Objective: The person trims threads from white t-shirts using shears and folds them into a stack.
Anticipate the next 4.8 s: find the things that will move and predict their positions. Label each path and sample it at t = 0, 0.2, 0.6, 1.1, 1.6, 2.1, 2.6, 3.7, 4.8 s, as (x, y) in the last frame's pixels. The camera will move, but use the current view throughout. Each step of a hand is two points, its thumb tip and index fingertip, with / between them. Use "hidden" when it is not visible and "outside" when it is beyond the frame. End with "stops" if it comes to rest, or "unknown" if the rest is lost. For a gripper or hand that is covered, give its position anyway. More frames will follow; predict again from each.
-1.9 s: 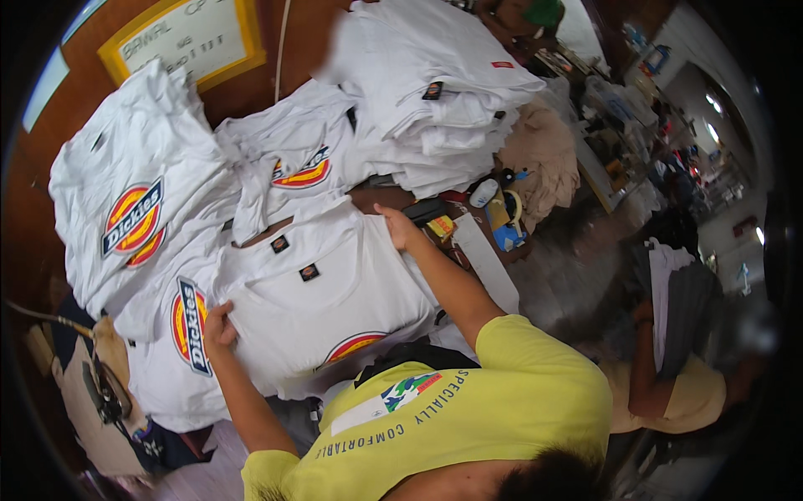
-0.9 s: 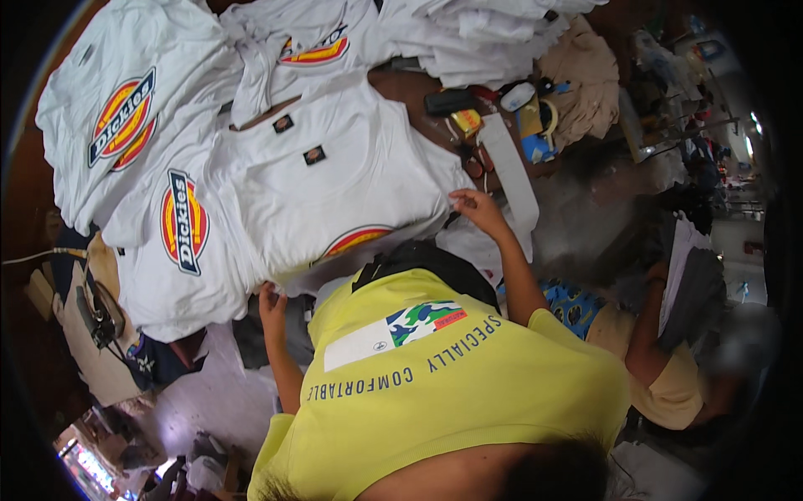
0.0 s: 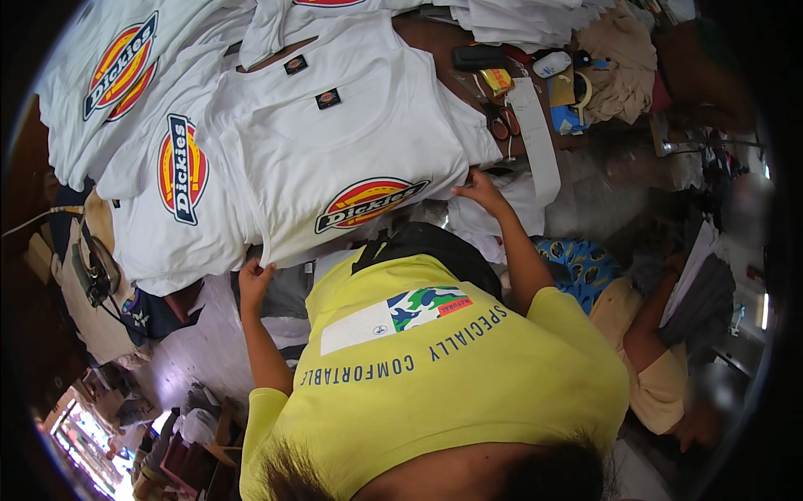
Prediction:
white Dickies tank top: (351, 163) (350, 164) (350, 158) (337, 159) (336, 153) (341, 154) (345, 165) (339, 156) (341, 152)
left hand: (271, 265)/(269, 266) (258, 266)/(259, 267) (253, 262)/(253, 268) (255, 269)/(251, 267) (260, 267)/(257, 262) (259, 261)/(253, 259) (262, 257)/(253, 253) (266, 142)/(247, 126) (235, 141)/(227, 135)
right hand: (453, 191)/(455, 174) (455, 191)/(454, 175) (450, 187)/(459, 171) (419, 197)/(426, 188) (436, 188)/(437, 177) (470, 196)/(479, 183) (483, 195)/(491, 190) (371, 108)/(378, 74) (415, 80)/(425, 69)

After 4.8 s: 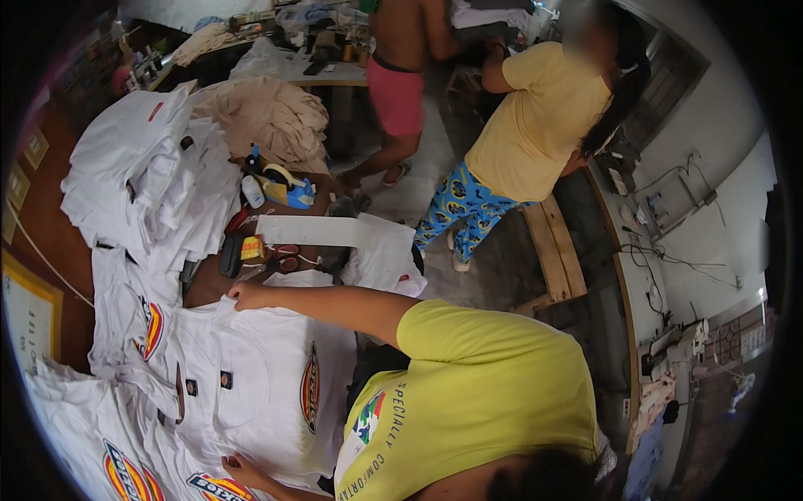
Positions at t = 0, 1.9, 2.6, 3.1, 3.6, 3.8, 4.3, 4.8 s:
white Dickies tank top: (276, 386) (273, 380) (269, 382) (269, 382) (267, 383) (268, 381) (271, 381) (281, 353)
left hand: (231, 453)/(224, 456) (202, 455)/(204, 442) (272, 490)/(275, 488) (334, 467)/(326, 468) (329, 472)/(327, 479) (332, 479)/(333, 486) (332, 485)/(320, 488) (231, 342)/(217, 337)
right hand: (235, 309)/(230, 296) (191, 282)/(199, 309) (246, 271)/(253, 278) (337, 283)/(325, 282) (333, 296)/(328, 285) (332, 290)/(332, 284) (324, 294)/(321, 288) (349, 309)/(334, 298)

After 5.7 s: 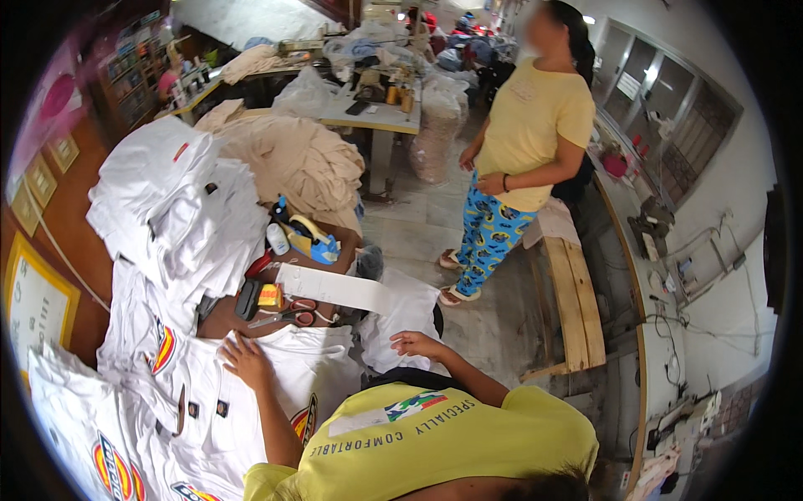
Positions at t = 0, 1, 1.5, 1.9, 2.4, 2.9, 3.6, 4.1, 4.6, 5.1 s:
right hand: (397, 350)/(390, 341) (377, 362)/(370, 354) (387, 370)/(382, 363) (380, 371)/(372, 363) (380, 369)/(375, 361) (384, 372)/(379, 364) (355, 373)/(348, 364) (375, 303)/(367, 285) (346, 313)/(344, 290) (366, 346)/(357, 337)

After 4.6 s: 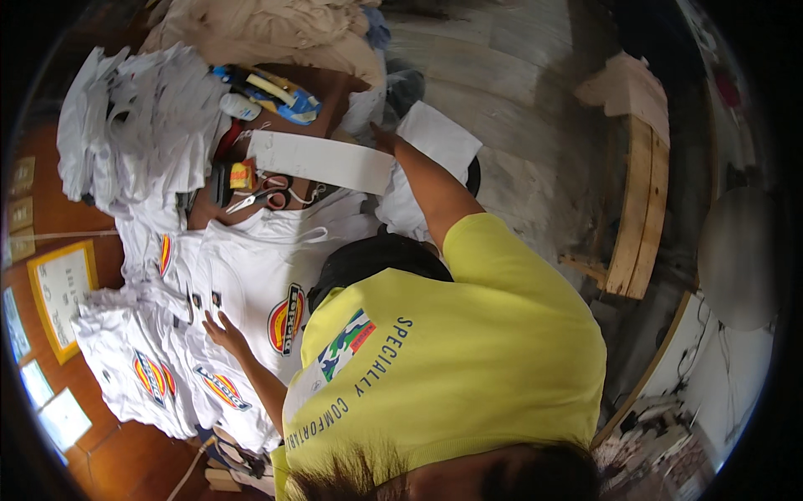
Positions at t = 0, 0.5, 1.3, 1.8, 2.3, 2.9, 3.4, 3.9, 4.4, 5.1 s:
white Dickies tank top: (257, 309) (257, 309) (257, 309) (229, 314) (233, 305) (237, 299) (245, 298) stops
left hand: (211, 296)/(196, 293) (218, 298)/(203, 296) (240, 316)/(222, 317) (204, 308)/(196, 310) (197, 307)/(198, 313) (196, 307)/(198, 314) (195, 309)/(185, 313) (246, 325)/(232, 329) (242, 312)/(228, 313) (241, 304)/(225, 306)
right hand: (372, 140)/(375, 110) (381, 189)/(377, 175) (251, 251)/(231, 234) (222, 235)/(202, 221) unknown

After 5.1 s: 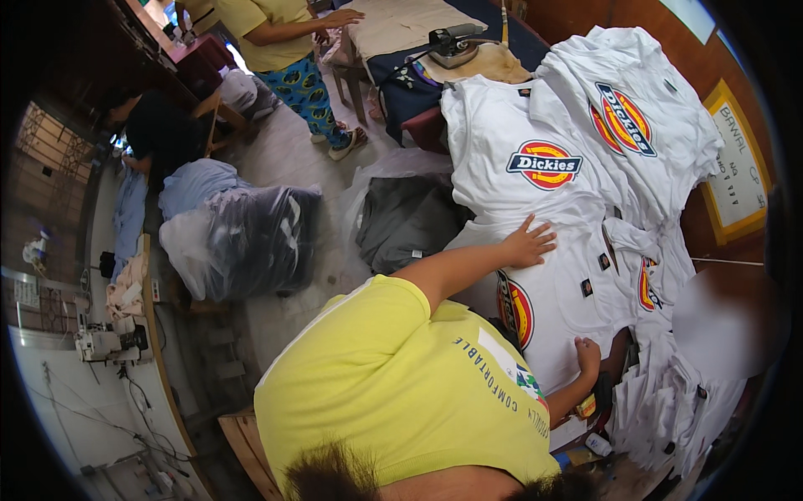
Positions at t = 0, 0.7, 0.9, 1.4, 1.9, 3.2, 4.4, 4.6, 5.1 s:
right hand: (576, 339)/(584, 340) (573, 341)/(582, 341) (573, 340)/(582, 340) (581, 358)/(590, 355) (571, 435)/(573, 435) (564, 477)/(552, 480) (544, 482)/(543, 482) (588, 429)/(588, 430) (547, 266)/(553, 253)

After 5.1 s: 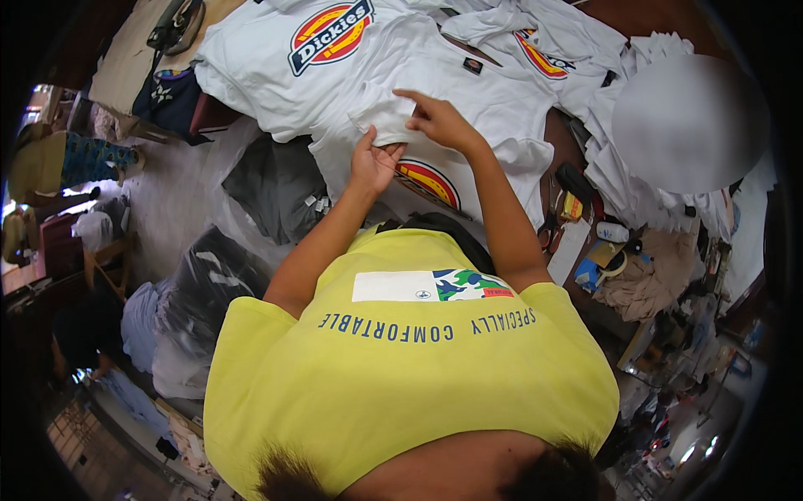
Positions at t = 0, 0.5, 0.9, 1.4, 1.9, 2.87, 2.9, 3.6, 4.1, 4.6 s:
left hand: (371, 126)/(386, 121) (368, 132)/(378, 124) (375, 127)/(386, 119) (378, 127)/(388, 122) (376, 143)/(385, 143) (353, 128)/(346, 130) (352, 127)/(346, 131) (347, 126)/(339, 130) (347, 126)/(336, 131) (372, 127)/(360, 133)
right hand: (410, 120)/(405, 105) (393, 133)/(384, 104) (402, 127)/(404, 97) (403, 127)/(408, 105) (496, 146)/(502, 128) (518, 215)/(543, 196) (518, 213)/(542, 199) (507, 219)/(516, 220) (529, 223)/(524, 222) (534, 224)/(522, 220)

